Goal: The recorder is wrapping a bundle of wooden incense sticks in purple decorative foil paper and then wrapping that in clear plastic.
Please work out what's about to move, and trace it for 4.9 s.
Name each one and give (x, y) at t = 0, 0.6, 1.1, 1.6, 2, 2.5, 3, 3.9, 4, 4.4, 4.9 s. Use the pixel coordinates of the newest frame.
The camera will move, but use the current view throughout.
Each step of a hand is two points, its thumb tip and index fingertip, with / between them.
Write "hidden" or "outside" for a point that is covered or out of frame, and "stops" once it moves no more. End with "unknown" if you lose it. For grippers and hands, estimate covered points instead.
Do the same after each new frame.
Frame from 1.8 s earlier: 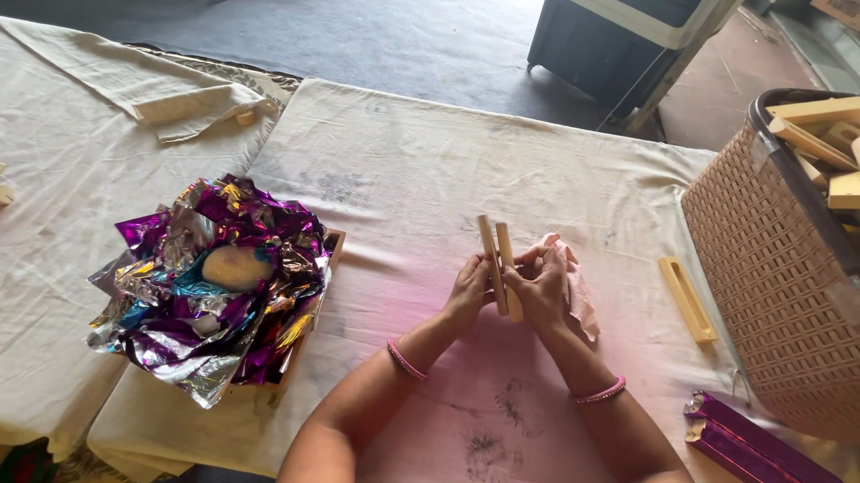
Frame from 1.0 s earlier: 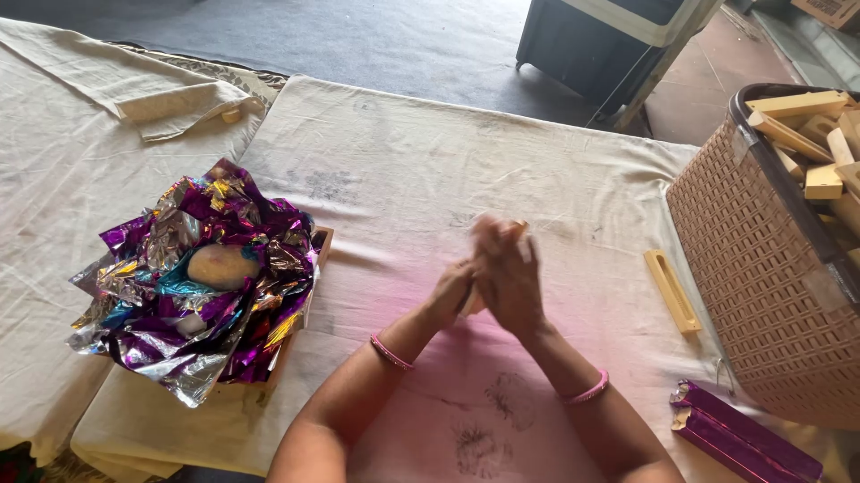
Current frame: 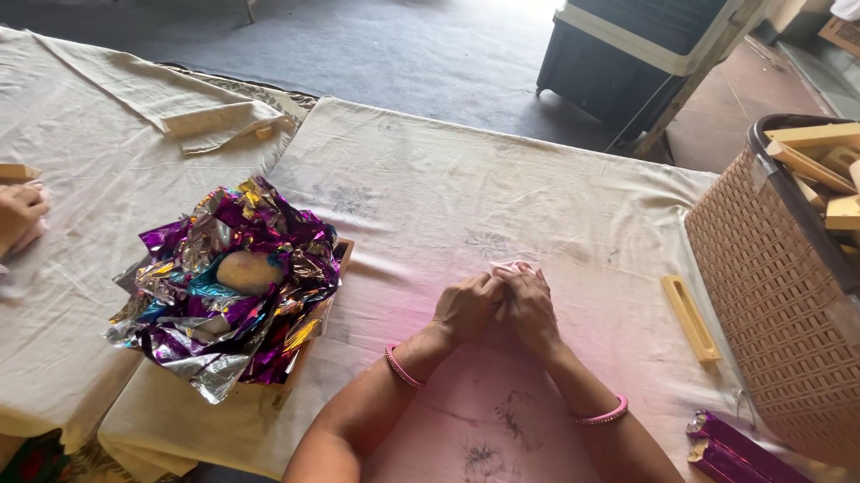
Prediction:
pale pink cloth: (513, 268) (515, 294) (553, 241) (538, 257) (491, 288) (503, 266) (540, 258) (515, 259) (503, 274) (570, 251) (493, 300)
slotted wooden case base: (494, 286) (486, 270) (509, 321) (492, 285) (479, 258) (526, 270) (505, 279) (506, 255) (493, 252) (523, 305) (480, 253)
rounded wooden case lid: (492, 284) (486, 266) (507, 321) (491, 283) (479, 254) (527, 267) (506, 275) (508, 252) (496, 250) (522, 302) (483, 252)
left hand: (499, 294)/(503, 279) (489, 266)/(469, 239) (517, 273)/(528, 255) (525, 296)/(542, 271) (481, 253)/(467, 223) (499, 281)/(495, 254) (496, 287)/(485, 233) (501, 260)/(501, 237) (485, 259)/(494, 236) (523, 284)/(536, 277) (469, 249)/(487, 234)
right hand: (510, 280)/(506, 268) (521, 272)/(518, 278) (518, 282)/(532, 246) (555, 271)/(537, 258) (492, 291)/(491, 262) (518, 277)/(509, 261) (531, 270)/(537, 245) (518, 269)/(500, 259) (470, 298)/(466, 272) (576, 254)/(581, 232) (481, 317)/(474, 313)

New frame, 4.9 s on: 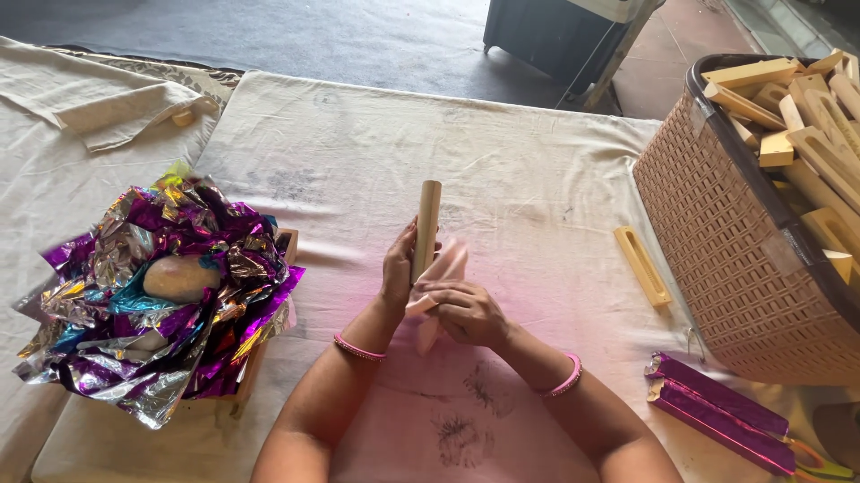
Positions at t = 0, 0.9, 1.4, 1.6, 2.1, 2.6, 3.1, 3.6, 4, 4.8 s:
pale pink cloth: (439, 284) (495, 220) (513, 222) (469, 239) (445, 261) (473, 234) (504, 217) (480, 229) (471, 245) (479, 240)
slotted wooden case base: (426, 235) (456, 258) (481, 267) (463, 262) (419, 248) (450, 275) (468, 272) (452, 277) (447, 262) (450, 270)
rounded wooden case lid: (429, 233) (456, 256) (481, 264) (465, 259) (422, 246) (453, 275) (478, 283) (464, 304) stops
left hand: (414, 232)/(431, 214) (452, 250)/(468, 237) (479, 288)/(474, 256) (454, 268)/(447, 251) (419, 226)/(417, 213) (452, 245)/(467, 235) (472, 260)/(479, 254) (452, 247)/(471, 241) (444, 240)/(457, 225) (451, 246)/(466, 234)
right hand: (430, 302)/(423, 299) (464, 261)/(451, 245) (512, 232)/(505, 231) (459, 259)/(455, 242) (439, 280)/(435, 260) (454, 290)/(456, 246) (496, 234)/(493, 218) (464, 261)/(463, 248) (452, 269)/(454, 252) (469, 264)/(472, 254)

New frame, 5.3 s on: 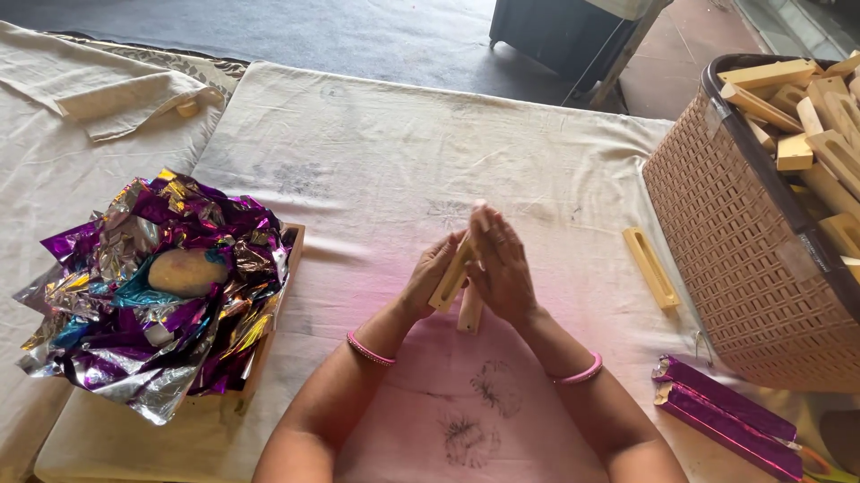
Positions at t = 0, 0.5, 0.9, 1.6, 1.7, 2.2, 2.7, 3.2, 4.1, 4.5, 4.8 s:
pale pink cloth: (480, 212) (501, 215) (433, 270) (483, 225) (499, 246) (526, 239) (459, 249) (501, 254) (547, 238) (521, 255) (447, 269)
slotted wooden case base: (456, 268) (468, 272) (431, 234) (453, 275) (459, 269) (435, 268) (435, 268) (435, 268) (466, 259) (460, 247) (459, 245)
rounded wooden case lid: (472, 302) (472, 302) (472, 302) (472, 302) (472, 302) (482, 269) (453, 254) (441, 222) (462, 253) (458, 241) (461, 242)
left hand: (450, 237)/(475, 232) (455, 243)/(482, 236) (415, 224)/(434, 218) (450, 240)/(470, 236) (470, 260)/(468, 240) (479, 293)/(479, 268) (449, 252)/(450, 234) (443, 232)/(440, 212) (458, 268)/(448, 239) (455, 266)/(450, 234) (451, 255)/(457, 242)
right hand: (465, 261)/(468, 225) (483, 250)/(491, 216) (445, 297)/(431, 286) (481, 250)/(474, 234) (513, 235)/(505, 221) (544, 233)/(557, 207) (466, 272)/(458, 257) (511, 241)/(506, 225) (519, 246)/(516, 223) (521, 240)/(525, 231) (437, 287)/(436, 267)

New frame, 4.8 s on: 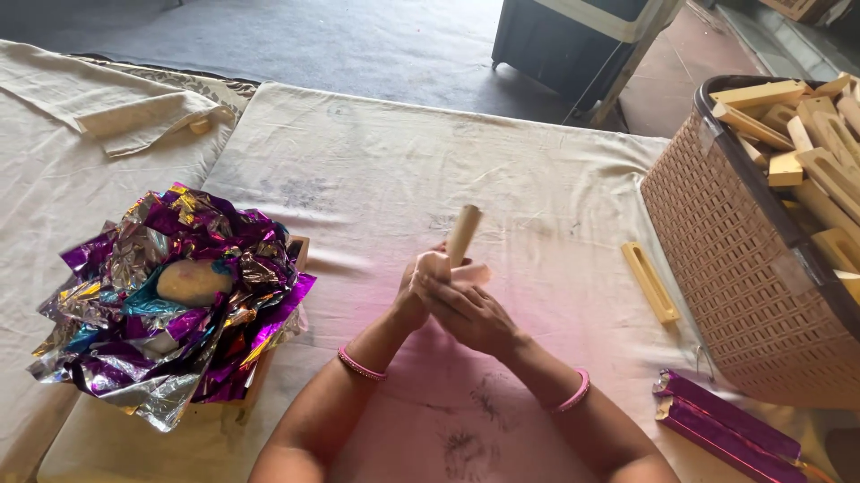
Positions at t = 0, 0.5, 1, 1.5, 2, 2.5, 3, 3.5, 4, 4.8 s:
pale pink cloth: (446, 270) (508, 227) (496, 238) (489, 238) (513, 227) (501, 238) (508, 229) (493, 254) (499, 250) (513, 242)
slotted wooden case base: (458, 247) (472, 269) (468, 287) (482, 266) (468, 283) (462, 270) (481, 277) (468, 265) (459, 270) (477, 257)
rounded wooden case lid: (460, 243) (463, 260) (465, 277) (499, 251) (468, 277) (445, 269) (469, 273) (448, 256) (447, 268) (471, 264)
left hand: (450, 257)/(457, 245) (461, 265)/(475, 251) (469, 271)/(480, 271) (474, 285)/(478, 256) (463, 270)/(474, 251) (464, 266)/(471, 246) (472, 272)/(484, 256) (451, 266)/(443, 239) (458, 279)/(446, 262) (459, 263)/(456, 246)
right hand: (436, 288)/(435, 268) (513, 237)/(504, 224) (473, 261)/(472, 244) (514, 232)/(488, 234) (497, 252)/(490, 233) (489, 265)/(479, 246) (510, 246)/(503, 226) (486, 273)/(483, 248) (468, 263)/(464, 246) (483, 261)/(490, 235)

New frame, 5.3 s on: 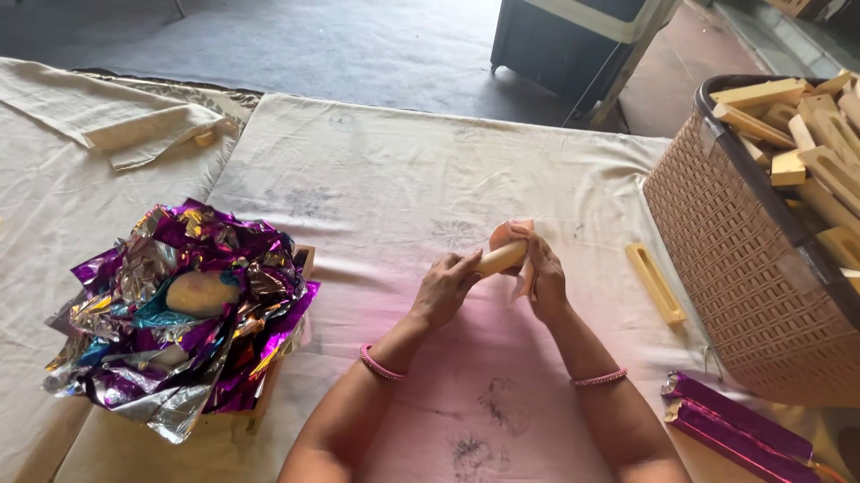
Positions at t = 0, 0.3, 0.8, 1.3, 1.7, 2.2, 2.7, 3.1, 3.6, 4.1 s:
pale pink cloth: (517, 247) (481, 259) (540, 223) (476, 273) (490, 232) (442, 271) (507, 241) (495, 252) (503, 248) (512, 253)
slotted wooden case base: (497, 263) (474, 245) (484, 273) (448, 260) (464, 307) (444, 245) (451, 270) (456, 289) (465, 273) (468, 280)
rounded wooden case lid: (496, 259) (477, 242) (484, 270) (450, 257) (463, 306) (438, 239) (448, 265) (456, 285) (464, 270) (467, 274)
left hand: (479, 274)/(479, 249) (468, 261)/(476, 244) (483, 285)/(475, 260) (451, 251)/(421, 229) (462, 259)/(471, 252) (425, 249)/(438, 233) (489, 288)/(496, 262) (453, 309)/(443, 278) (462, 286)/(440, 222) (461, 292)/(453, 237)
right hand: (538, 238)/(513, 228) (478, 272)/(482, 239) (524, 247)/(525, 222) (462, 286)/(470, 269) (464, 286)/(478, 238) (439, 327)/(431, 275) (509, 266)/(494, 245) (491, 273)/(477, 254) (492, 269)/(488, 245) (499, 268)/(494, 255)

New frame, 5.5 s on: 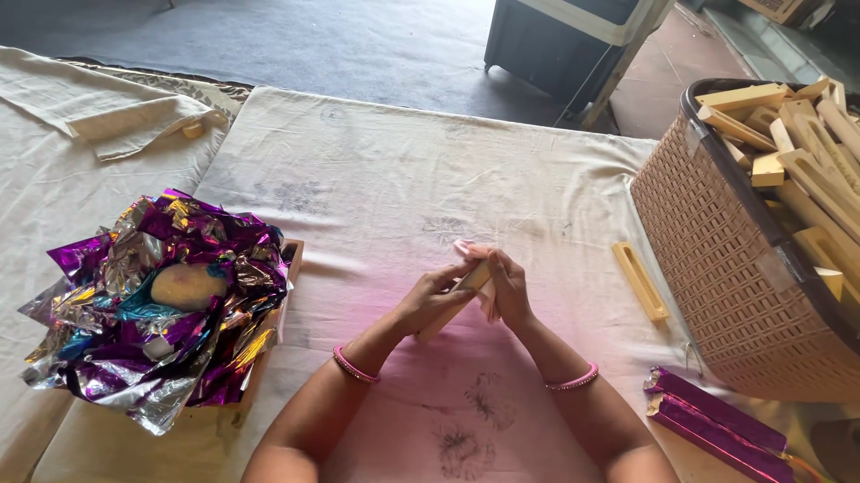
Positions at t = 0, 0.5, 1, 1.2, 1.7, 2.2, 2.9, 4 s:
pale pink cloth: (473, 254) (433, 270) (424, 283) (432, 281) (491, 247) (473, 256) (462, 267) (510, 258)
slotted wooden case base: (457, 298) (436, 249) (424, 251) (434, 249) (434, 260) (434, 271) (464, 282) (456, 279)
rounded wooden case lid: (454, 295) (436, 245) (425, 247) (434, 245) (434, 255) (434, 265) (464, 278) (456, 276)
left hand: (473, 292)/(478, 263) (413, 253)/(429, 236) (412, 248)/(425, 227) (414, 245)/(430, 230) (467, 295)/(466, 271) (447, 279)/(433, 254) (444, 301)/(433, 257) (431, 291)/(441, 239)
right hand: (492, 255)/(469, 250) (416, 316)/(405, 282) (420, 323)/(405, 294) (427, 317)/(413, 291) (499, 260)/(492, 240) (460, 275)/(455, 255) (454, 282)/(446, 263) (492, 273)/(494, 268)

